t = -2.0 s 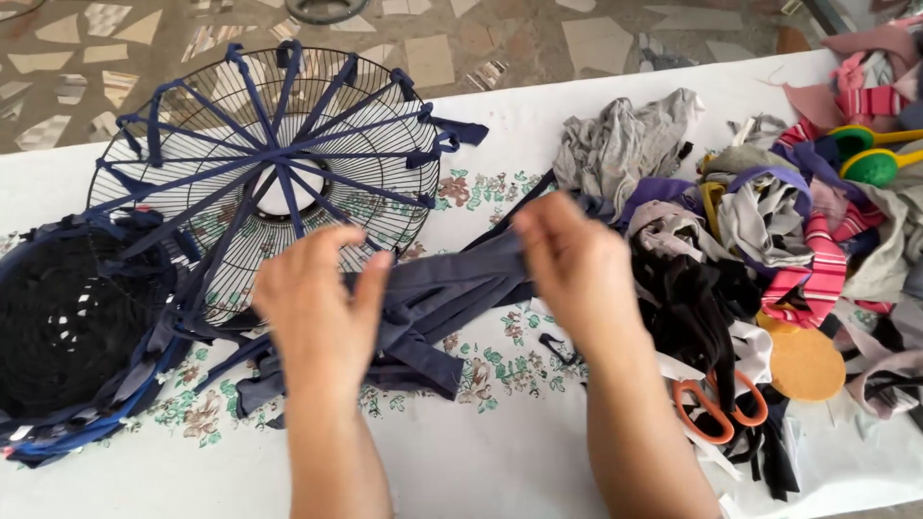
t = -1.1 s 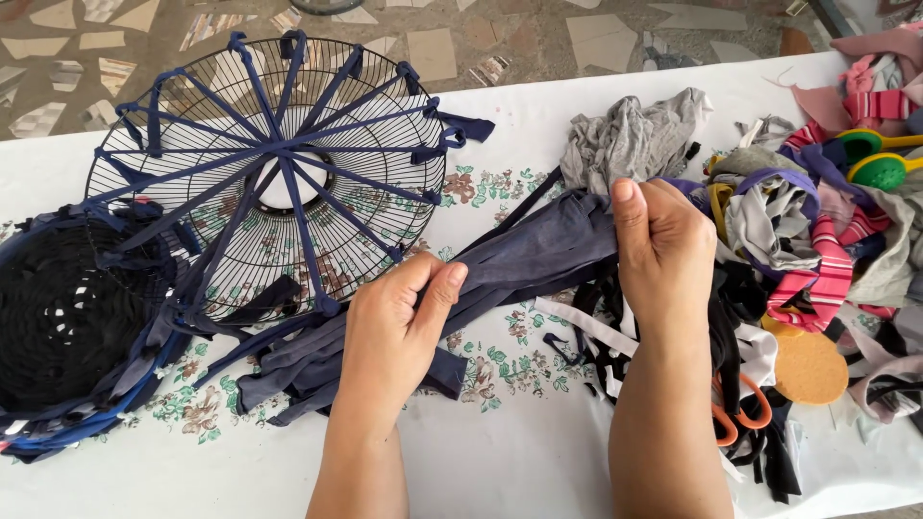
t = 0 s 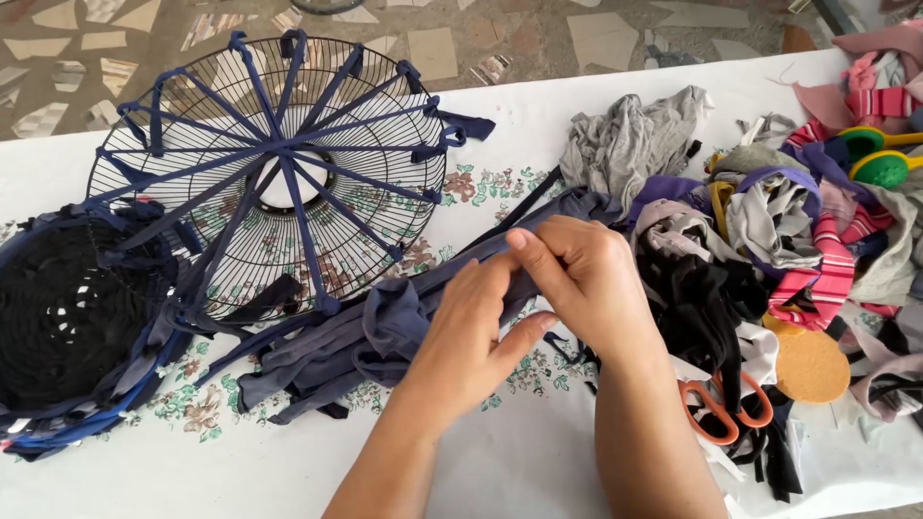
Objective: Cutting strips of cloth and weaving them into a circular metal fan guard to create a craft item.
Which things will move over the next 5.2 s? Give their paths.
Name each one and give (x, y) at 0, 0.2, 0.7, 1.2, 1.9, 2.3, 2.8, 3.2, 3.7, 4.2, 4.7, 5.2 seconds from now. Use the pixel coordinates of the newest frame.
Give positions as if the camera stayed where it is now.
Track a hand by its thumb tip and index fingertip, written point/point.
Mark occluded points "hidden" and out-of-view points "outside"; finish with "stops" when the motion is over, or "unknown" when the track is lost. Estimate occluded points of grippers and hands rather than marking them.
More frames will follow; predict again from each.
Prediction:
slate-blue cloth strip: (397, 317) (526, 273) (560, 283) (509, 269) (605, 310) (624, 310) (477, 293) (569, 267) (531, 315) (542, 288) (645, 274) (599, 319)
left hand: (548, 314)/(525, 252) (525, 292)/(526, 290) (561, 309)/(542, 305) (501, 286)/(510, 281) (614, 353)/(576, 359) (624, 369)/(593, 379) (297, 251)/(316, 243) (307, 243)/(324, 271) (533, 336)/(476, 219) (450, 312)/(422, 317) (577, 414)/(568, 371) (433, 434)/(422, 426)
right hand: (512, 237)/(536, 265) (574, 215)/(552, 240) (585, 214)/(552, 274) (529, 303)/(489, 233) (744, 174)/(694, 229) (760, 186)/(680, 224) (543, 281)/(520, 208) (739, 166)/(741, 174) (522, 278)/(518, 265) (633, 260)/(622, 248) (783, 348)/(806, 189) (810, 210)/(796, 217)

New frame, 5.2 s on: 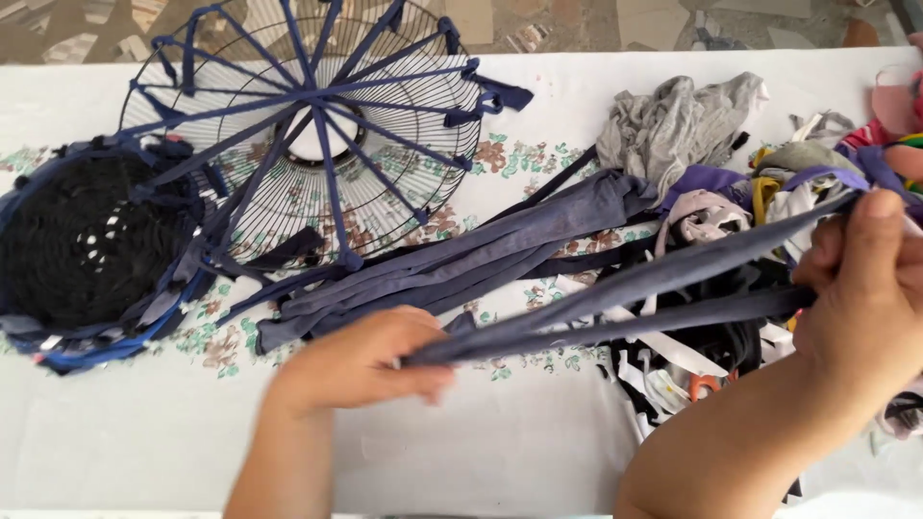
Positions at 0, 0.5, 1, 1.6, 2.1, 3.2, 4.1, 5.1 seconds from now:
orange-handled scissors: (704, 386) (704, 386) (704, 386) (704, 386) (704, 386) (775, 384) (596, 420) (590, 417)
round orange disc: (846, 361) (846, 361) (846, 361) (846, 361) (877, 334) (828, 266) (828, 266) (837, 248)
slate-blue cloth strip: (635, 288) (478, 254) (447, 287) hidden hidden hidden hidden hidden
bunch of black strips: (714, 310) (714, 310) (714, 310) (645, 289) (573, 286) stops
left hand: (453, 384)/(440, 376) (323, 297)/(320, 275) (566, 284)/(599, 266) (574, 249)/(576, 234) (538, 266)/(544, 265) (558, 317)/(568, 284) (482, 242)/(528, 250) (513, 254)/(539, 263)
right hand: (885, 192)/(866, 199) (626, 166)/(625, 151) (605, 210)/(615, 184) (579, 319)/(595, 281) (794, 343)/(824, 343) (760, 396)/(811, 365) (606, 452)/(603, 406) (838, 262)/(890, 246)

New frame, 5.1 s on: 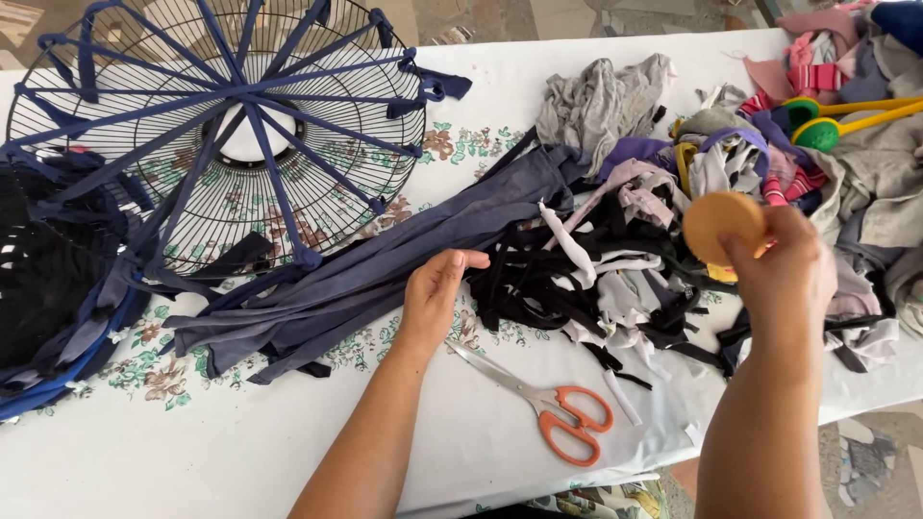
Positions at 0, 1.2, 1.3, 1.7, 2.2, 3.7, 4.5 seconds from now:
round orange disc: (724, 228) (736, 58) (741, 73) (739, 94) stops
dark navy cloth strip: hidden hidden hidden hidden hidden (697, 213) (576, 311)
bunch of multicolored cloth scraps: (725, 159) hidden hidden (723, 162) (655, 228) (696, 242) (696, 242)
pink striped cloth strip: (783, 180) (783, 180) (783, 180) (761, 212) (735, 251) (744, 251) (744, 251)
left hand: (460, 253)/(484, 260) (475, 255)/(492, 270) (477, 255)/(491, 268) (478, 255)/(491, 269) (481, 256)/(493, 270) (480, 254)/(490, 267) (491, 389)/(536, 344)
right hand: (724, 240)/(758, 224) (731, 81)/(723, 85) (725, 93)/(715, 99) (718, 189)/(746, 162) (554, 313)/(555, 282) (711, 248)/(725, 250) (521, 358)/(519, 353)

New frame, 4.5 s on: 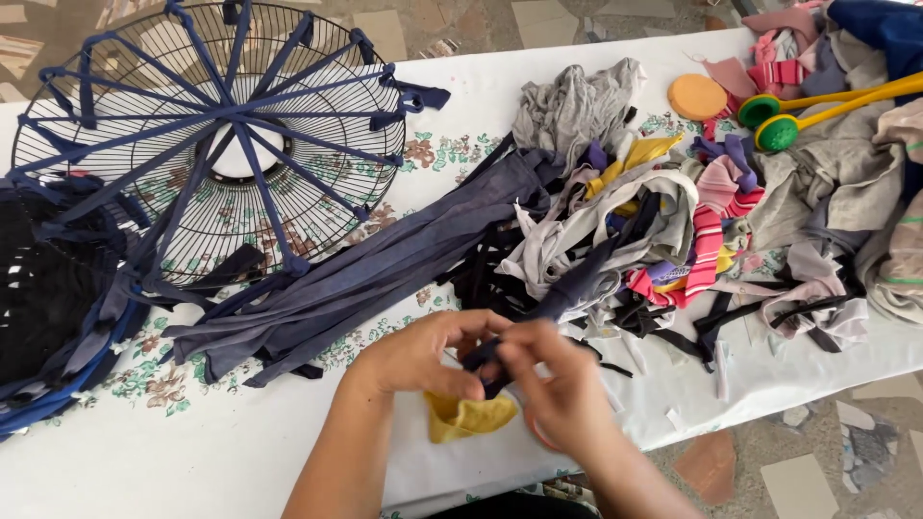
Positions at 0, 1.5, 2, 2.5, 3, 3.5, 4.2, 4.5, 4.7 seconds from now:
dark navy cloth strip: (555, 306) (380, 298) (488, 284) (454, 214) (412, 229) (400, 240) hidden hidden hidden
bunch of black strips: (487, 277) (487, 277) (487, 277) (487, 277) (487, 277) (487, 293) (597, 264) (598, 280) (597, 296)
bunch of multicolored cloth scraps: (627, 231) (627, 231) (627, 231) (627, 231) (627, 231) (627, 231) (674, 212) stops
left hand: (473, 381)/(518, 339) (206, 279)/(237, 297) (490, 328)/(478, 270) (291, 305)/(297, 303) (262, 291)/(251, 298) (319, 291)/(291, 279) (464, 268)/(479, 239) (467, 267)/(480, 242) (471, 272)/(480, 246)
right hand: (505, 353)/(503, 349) (574, 297)/(589, 283) (519, 267)/(508, 249) (648, 140)/(639, 130) (569, 157)/(550, 149) (473, 258)/(474, 244) (587, 283)/(578, 270) (585, 280)/(584, 267) (571, 280)/(573, 266)

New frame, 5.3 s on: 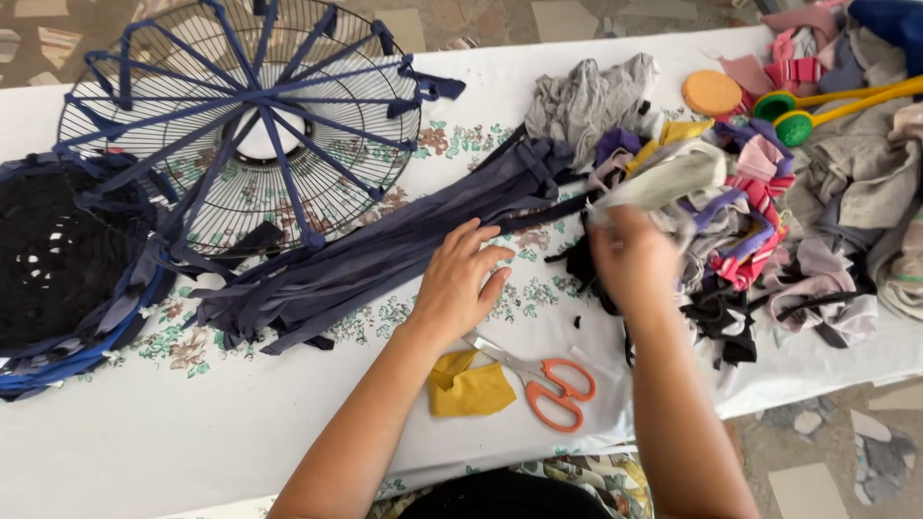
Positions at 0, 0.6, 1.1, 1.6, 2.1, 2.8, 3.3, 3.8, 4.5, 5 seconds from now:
bunch of multicolored cloth scraps: (692, 202) (688, 210) (706, 201) (703, 213) (703, 213) (708, 193) (656, 198) (688, 232) (711, 214) (743, 216)
pink striped cloth strip: (756, 231) (756, 231) (756, 231) (756, 231) (756, 231) (735, 169) (622, 173) (807, 194) (797, 266) (802, 323)
wide gray-green cloth strip: (663, 180) (649, 187) (649, 187) (649, 187) (649, 191) (610, 220) (610, 220) (610, 220) (693, 192) (735, 194)
left hand: (504, 276)/(507, 260) (492, 285)/(493, 270) (500, 287)/(500, 273) (508, 290)/(508, 263) (496, 297)/(497, 283) (487, 294)/(489, 285) stops
right hand: (597, 231)/(609, 214) (743, 234)/(760, 217) (643, 202)/(641, 200) (592, 227)/(589, 220) (596, 243)/(598, 224) (699, 202)/(713, 190) (554, 255)/(574, 218) (832, 249)/(836, 241) (707, 260)/(721, 237) (738, 256)/(788, 211)

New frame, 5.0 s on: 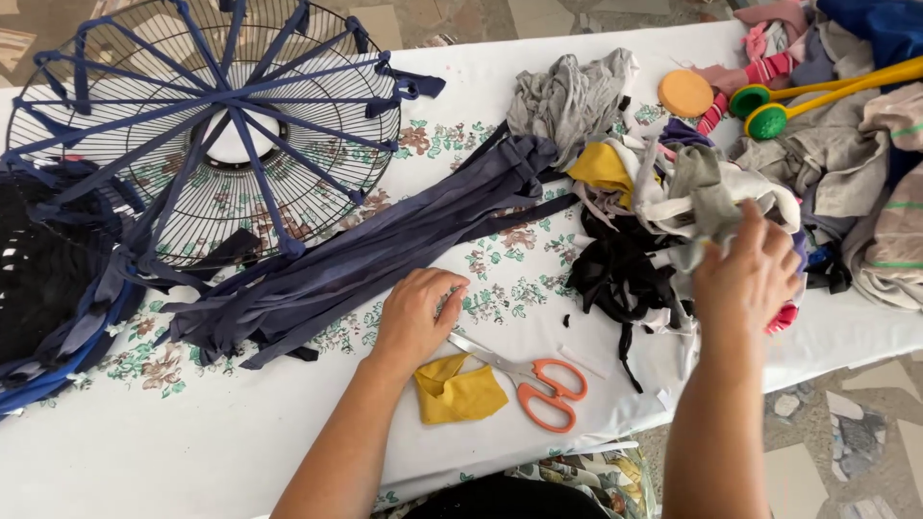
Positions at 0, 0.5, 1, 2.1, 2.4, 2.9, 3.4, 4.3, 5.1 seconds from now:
bunch of black strips: (617, 271) (550, 291) (560, 294) (560, 294) (641, 307) (663, 297) hidden hidden hidden
bunch of multicolored cloth scraps: (714, 209) (713, 228) (713, 228) (713, 228) (713, 228) (727, 207) (680, 222) (701, 238) (692, 234)
wide gray-green cloth strip: (704, 187) (694, 188) (694, 188) (694, 188) (694, 188) (714, 171) hidden hidden hidden
pale blue-gray cloth scrap: hidden hidden hidden (464, 284) (617, 267) (639, 263) hidden hidden hidden
left hand: (463, 295)/(463, 287) (464, 296)/(465, 291) (465, 296)/(466, 288) (418, 265)/(433, 268) (428, 265)/(438, 270) (437, 267)/(444, 272) (438, 266)/(444, 273) (440, 268)/(444, 278) (444, 271)/(440, 271)
right hand: (707, 247)/(752, 202) (554, 286)/(566, 265) (624, 180)/(633, 173) (519, 303)/(493, 264) (665, 263)/(657, 247) (659, 224)/(687, 200) (606, 245)/(614, 227) (637, 173)/(647, 166) (502, 254)/(519, 194)

